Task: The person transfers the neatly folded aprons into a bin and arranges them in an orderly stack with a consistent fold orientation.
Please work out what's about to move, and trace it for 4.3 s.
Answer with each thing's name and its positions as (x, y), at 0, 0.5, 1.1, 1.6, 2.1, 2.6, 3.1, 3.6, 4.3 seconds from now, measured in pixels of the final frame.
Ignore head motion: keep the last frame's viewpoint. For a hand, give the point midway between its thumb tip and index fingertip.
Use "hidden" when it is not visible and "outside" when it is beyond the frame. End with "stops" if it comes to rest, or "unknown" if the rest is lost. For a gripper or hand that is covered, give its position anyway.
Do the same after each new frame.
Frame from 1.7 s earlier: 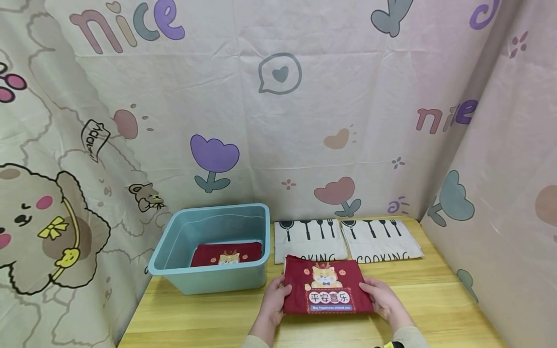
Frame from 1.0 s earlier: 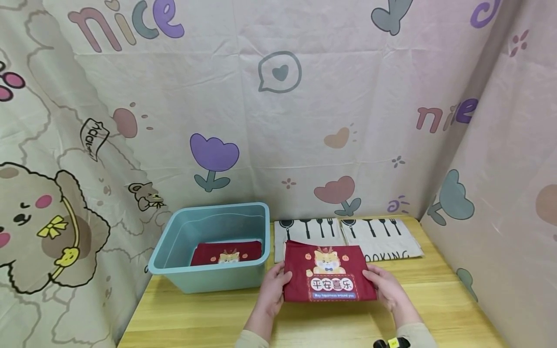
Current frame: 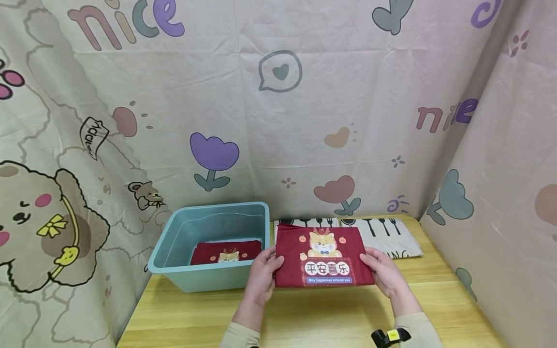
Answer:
folded red apron with cartoon animal print: (324, 256) (318, 252) (310, 248) (300, 245) (293, 244) (284, 246) (274, 247) (263, 247) (251, 243)
left hand: (276, 252) (268, 250) (260, 245) (249, 242) (242, 243) (234, 245) (223, 247) (213, 247) (200, 245)
right hand: (357, 253) (353, 249) (346, 243) (336, 239) (328, 238) (319, 240) (308, 240) (298, 239) (285, 235)

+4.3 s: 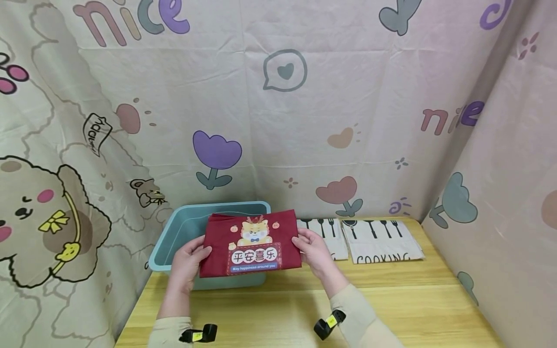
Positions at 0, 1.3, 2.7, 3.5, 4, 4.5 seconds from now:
folded red apron with cartoon animal print: (252, 243) (233, 233) (220, 230) (220, 230) (232, 250) (232, 250)
left hand: (201, 244) (182, 234) (171, 228) (171, 230) stops
right hand: (286, 235) (266, 224) (252, 218) (249, 220) (256, 214) (261, 216)

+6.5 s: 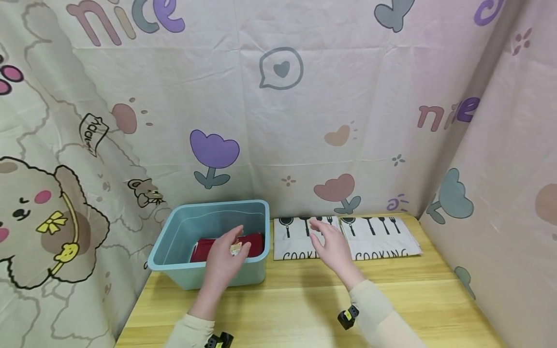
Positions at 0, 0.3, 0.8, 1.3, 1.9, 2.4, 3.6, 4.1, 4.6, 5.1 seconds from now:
folded white apron with utensil print: (307, 239) (307, 239) (307, 239) (307, 239) (307, 239) (307, 239) (309, 235) (309, 235) (311, 243) (313, 249)
left hand: (240, 239) (252, 240) (274, 244) (293, 254) (289, 257) (285, 254) (277, 250) (278, 251) (279, 255) (276, 258)
right hand: (306, 229) (310, 232) (319, 236) (326, 246) (332, 252) (336, 250) (337, 244) (337, 244) (343, 248) (344, 255)

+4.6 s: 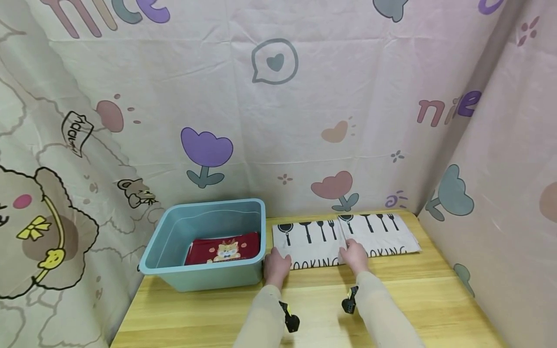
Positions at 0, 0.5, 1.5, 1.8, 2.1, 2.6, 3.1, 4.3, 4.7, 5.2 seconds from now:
folded white apron with utensil print: (308, 245) (310, 251) (312, 253) (313, 254) (313, 256) (313, 256) (312, 256) (312, 262) (313, 270) (316, 279)
left hand: (276, 255) (273, 258) (272, 261) (272, 264) (271, 263) (273, 262) (272, 260) (270, 268) (268, 278) (269, 288)
right hand: (341, 247) (342, 254) (343, 254) (344, 254) (345, 255) (342, 254) (341, 253) (344, 260) (345, 271) (350, 282)

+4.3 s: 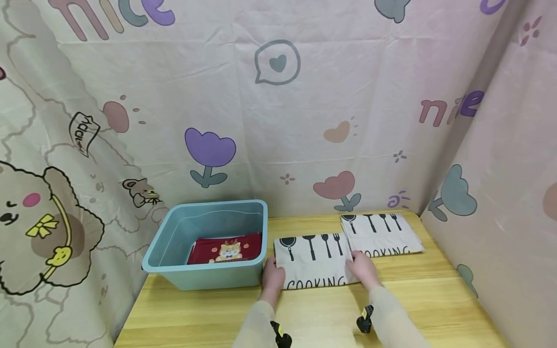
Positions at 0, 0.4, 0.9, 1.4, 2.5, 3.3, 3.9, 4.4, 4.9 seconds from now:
folded white apron with utensil print: (314, 261) (316, 270) (319, 278) (319, 279) (320, 280) (321, 280) (321, 279) (322, 278) (325, 275)
left hand: (272, 267) (271, 277) (272, 287) (273, 276) (272, 274) (273, 274) (274, 273) (274, 270) (276, 267)
right hand: (347, 260) (348, 271) (352, 282) (353, 269) (349, 271) (349, 268) (349, 268) (350, 266) (356, 263)

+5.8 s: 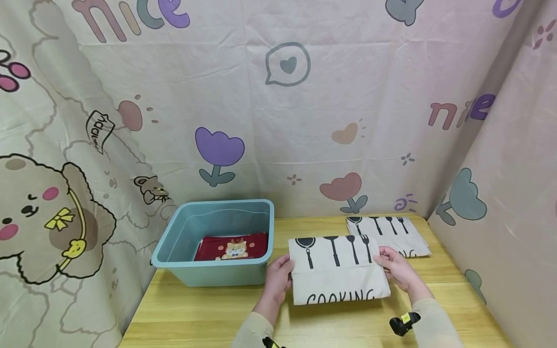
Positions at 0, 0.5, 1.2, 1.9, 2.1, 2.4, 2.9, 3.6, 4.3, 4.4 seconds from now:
folded white apron with utensil print: (338, 270) (340, 263) (339, 257) (332, 248) (327, 247) (319, 246) (306, 244) (287, 243) (270, 242) (267, 242)
left hand: (288, 259) (288, 252) (288, 245) (278, 234) (272, 233) (264, 232) (251, 231) (233, 229) (217, 228) (214, 229)
right hand: (371, 259) (374, 253) (375, 246) (370, 238) (366, 237) (358, 233) (345, 233) (326, 233) (310, 232) (307, 233)

